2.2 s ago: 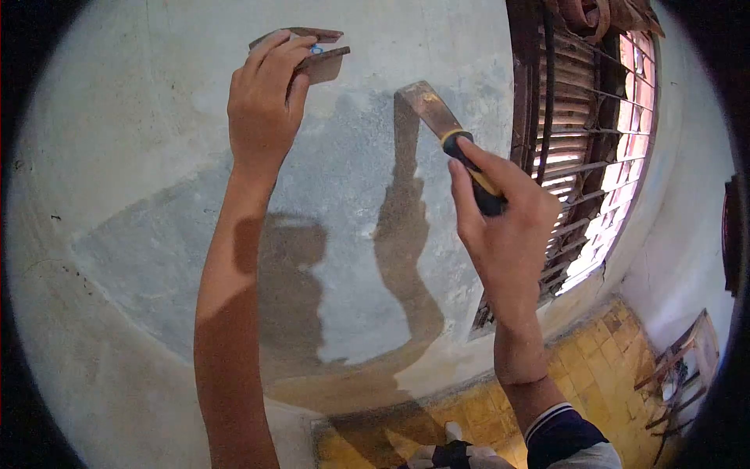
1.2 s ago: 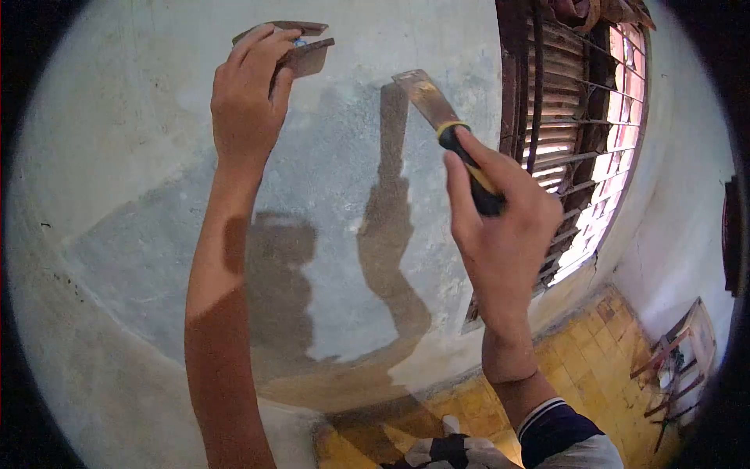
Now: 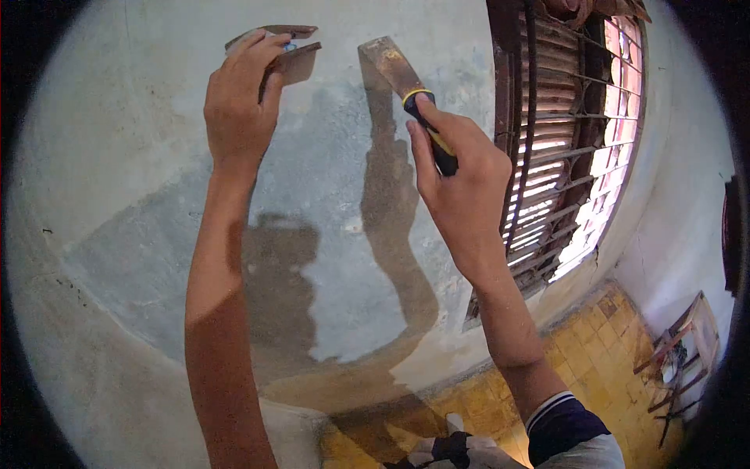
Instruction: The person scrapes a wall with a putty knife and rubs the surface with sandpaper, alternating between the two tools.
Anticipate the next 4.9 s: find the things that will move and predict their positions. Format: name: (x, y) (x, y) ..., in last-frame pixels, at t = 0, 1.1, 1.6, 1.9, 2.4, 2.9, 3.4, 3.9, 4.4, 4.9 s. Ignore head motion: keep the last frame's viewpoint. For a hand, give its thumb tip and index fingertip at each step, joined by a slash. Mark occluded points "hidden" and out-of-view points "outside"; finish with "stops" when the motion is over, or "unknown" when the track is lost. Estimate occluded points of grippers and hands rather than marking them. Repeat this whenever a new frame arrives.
putty knife with black and yellow handle: (416, 100) (482, 339) (479, 362) (488, 397) (528, 250) (474, 94) (458, 123) (483, 154) (469, 130) (473, 100)
folded sandpaper: (281, 52) (385, 417) (396, 445) (419, 454) (442, 445) (441, 429) (444, 437) (449, 450) (445, 455) (435, 459)
left hand: (275, 70)/(282, 46) (383, 401)/(376, 400) (388, 442)/(380, 441) (409, 456)/(403, 453) (432, 450)/(421, 442) (437, 441)/(423, 434) (435, 443)/(431, 435) (436, 461)/(447, 448) (432, 465)/(447, 462) (427, 465)/outside
right hand: (420, 131)/(426, 105) (493, 345)/(494, 336) (466, 375)/(466, 366) (481, 410)/(482, 403) (523, 323)/(531, 295) (472, 201)/(480, 163) (465, 235)/(471, 189) (493, 258)/(503, 218) (471, 216)/(477, 180) (463, 200)/(476, 160)

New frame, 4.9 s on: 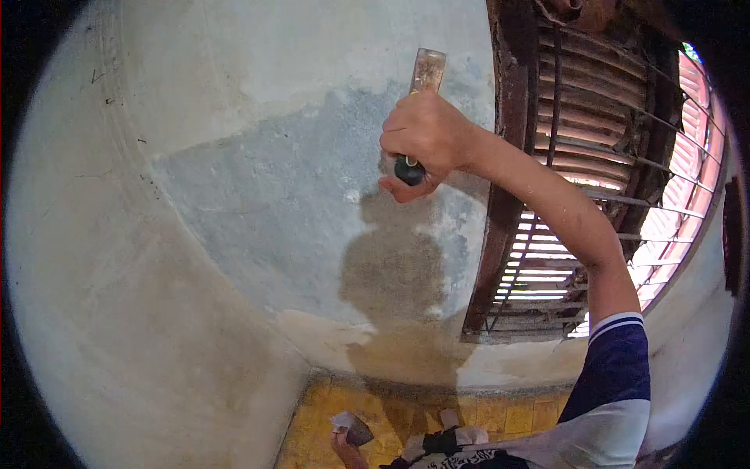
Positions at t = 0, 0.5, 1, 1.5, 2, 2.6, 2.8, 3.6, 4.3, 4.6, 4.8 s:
putty knife with black and yellow handle: (420, 109) (416, 124) (411, 152) (464, 331) (494, 392) (497, 389) (489, 392) (488, 389) (482, 387) (478, 379) (465, 278)
folded sandpaper: (352, 428) (351, 427) (351, 428) (354, 419) (330, 210) (453, 191) (437, 93) (429, 90) (431, 160) (412, 336) (390, 375)
left hand: (342, 428)/(348, 440) (346, 429)/(349, 439) (345, 438)/(337, 426) (346, 421)/(339, 418) (319, 235)/(326, 204) (444, 211)/(458, 191) (420, 118)/(440, 94) (425, 110)/(445, 87) (431, 177)/(446, 154) (409, 345)/(411, 332) (389, 375)/(392, 371)
right hand: (389, 192)/(412, 162) (387, 205)/(410, 174) (385, 226)/(411, 189) (468, 400)/(453, 379) (476, 404)/(480, 400) (480, 400)/(484, 396) (473, 402)/(478, 397) (473, 393)/(481, 392) (465, 389)/(476, 389) (469, 401)/(468, 389) (462, 365)/(458, 336)

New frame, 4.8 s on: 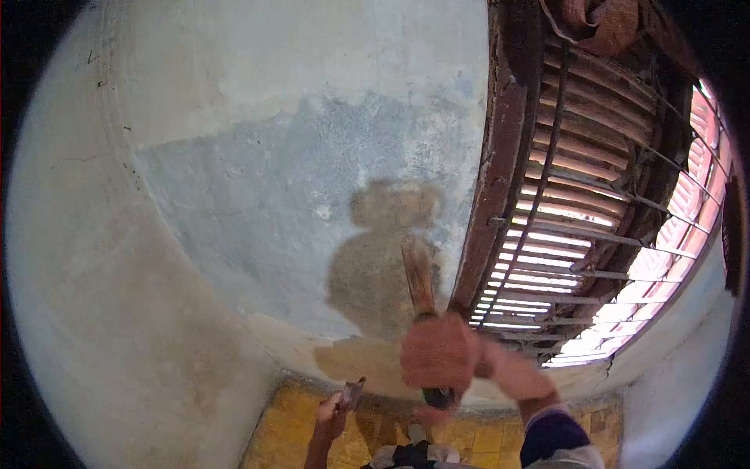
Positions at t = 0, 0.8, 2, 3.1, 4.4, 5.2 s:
putty knife with black and yellow handle: (427, 320) (366, 174) (374, 182) (394, 149) (470, 417) (444, 369)
folded sandpaper: (350, 395) (325, 425) (315, 444) (314, 441) (345, 91) (335, 428)
left hand: (350, 396)/(354, 391) (315, 431)/(323, 435) (304, 445)/(308, 445) (303, 441)/(307, 442) (345, 120)/(342, 94) (328, 423)/(321, 408)
right hand: (413, 410)/(411, 381) (330, 254)/(351, 222) (343, 265)/(363, 237) (354, 232)/(376, 201) (454, 419)/(466, 422) (426, 405)/(430, 390)

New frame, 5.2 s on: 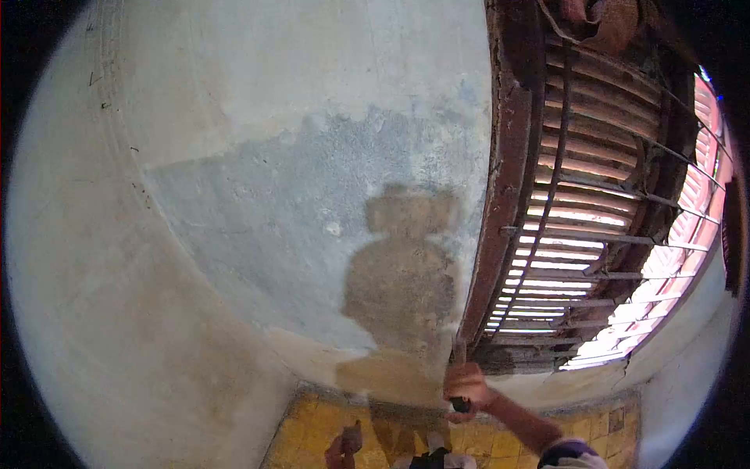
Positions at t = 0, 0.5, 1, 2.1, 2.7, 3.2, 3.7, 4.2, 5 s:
putty knife with black and yellow handle: (459, 379) (402, 152) (387, 205) (393, 167) (392, 201) (399, 190) (426, 149) (434, 133) (464, 399)
folded sandpaper: (352, 439) (358, 445) (340, 442) (339, 453) (333, 453) (341, 449) (340, 450) (342, 446) (344, 398)
left hand: (344, 435)/(338, 419) (348, 443)/(346, 428) (328, 452)/(333, 437) (330, 458)/(334, 446) (328, 457)/(335, 446) (333, 456)/(341, 444) (330, 452)/(337, 438) (330, 448)/(339, 432) (339, 405)/(338, 400)
right hand: (442, 415)/(445, 400) (366, 239)/(384, 213) (363, 303)/(384, 270) (367, 255)/(389, 227) (364, 276)/(391, 245) (369, 271)/(389, 240) (383, 234)/(415, 201) (401, 222)/(421, 191) (448, 410)/(455, 405)

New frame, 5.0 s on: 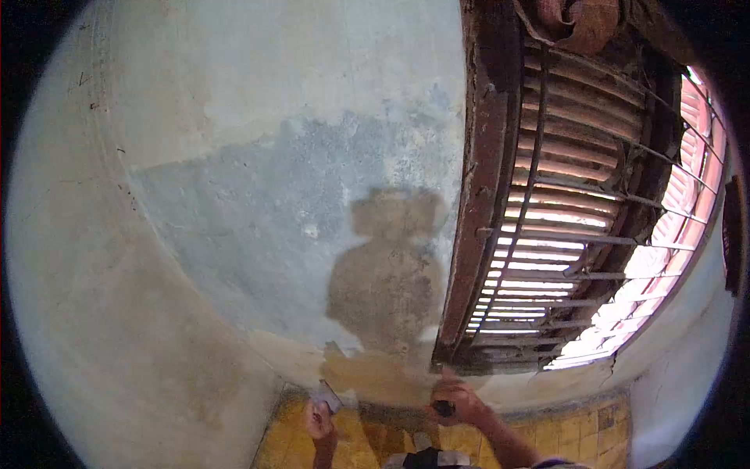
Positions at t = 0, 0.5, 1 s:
putty knife with black and yellow handle: (444, 399) (470, 418) (468, 430)
folded sandpaper: (326, 399) (367, 110) (404, 126)
left hand: (321, 406)/(320, 400) (362, 142)/(362, 111) (397, 153)/(419, 128)
right hand: (429, 410)/(435, 405) (461, 430)/(466, 419) (457, 442)/(463, 431)

